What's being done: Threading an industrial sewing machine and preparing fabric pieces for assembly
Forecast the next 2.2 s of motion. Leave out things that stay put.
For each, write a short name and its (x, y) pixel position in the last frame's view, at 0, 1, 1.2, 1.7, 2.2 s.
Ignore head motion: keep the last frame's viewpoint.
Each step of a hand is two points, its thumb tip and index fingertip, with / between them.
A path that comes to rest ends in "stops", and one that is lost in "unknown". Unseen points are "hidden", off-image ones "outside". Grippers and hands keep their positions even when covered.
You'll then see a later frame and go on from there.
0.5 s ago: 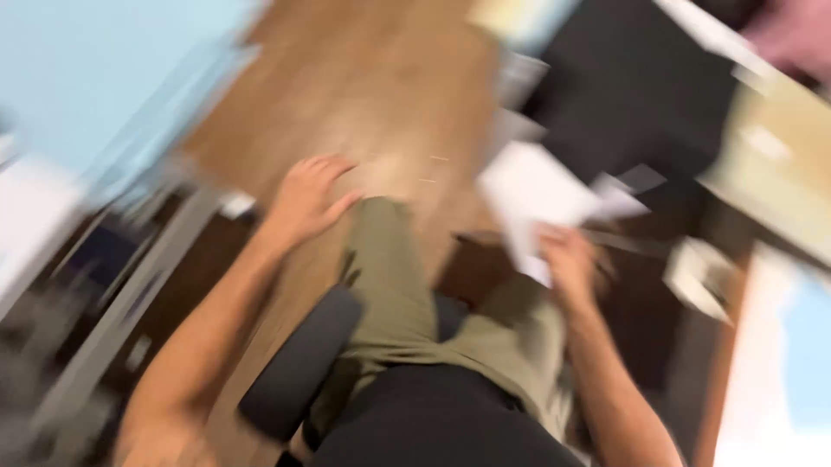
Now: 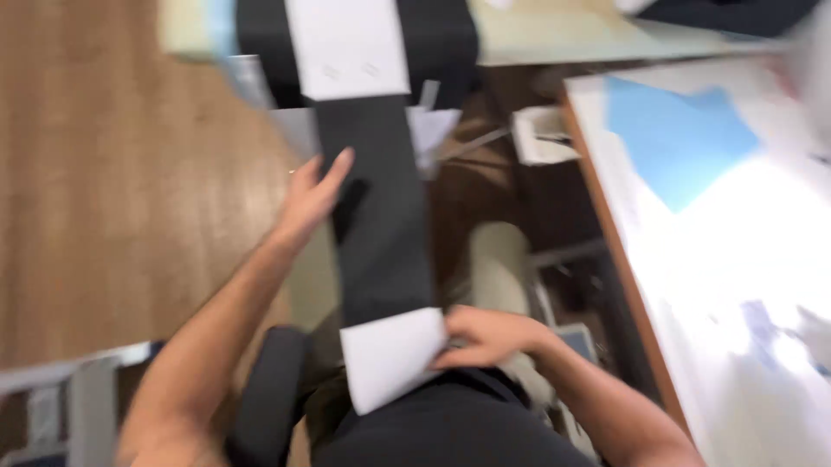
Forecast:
narrow black and white fabric strip: (374, 201) (469, 182) (469, 171) (504, 149) (455, 79)
wide black fabric panel with white ends: (428, 52) (354, 51) (379, 59) (411, 61) (356, 30)
light blue fabric panel: (222, 39) (222, 39) (222, 39) (222, 39) (237, 0)
left hand: (338, 144)/(339, 156) (242, 71)/(238, 70) (288, 61)/(275, 49) (290, 74)/(283, 66) (281, 64)/(276, 76)
right hand: (432, 359)/(431, 355) (454, 61)/(478, 96) (465, 70)/(474, 91) (507, 50)/(522, 72) outside

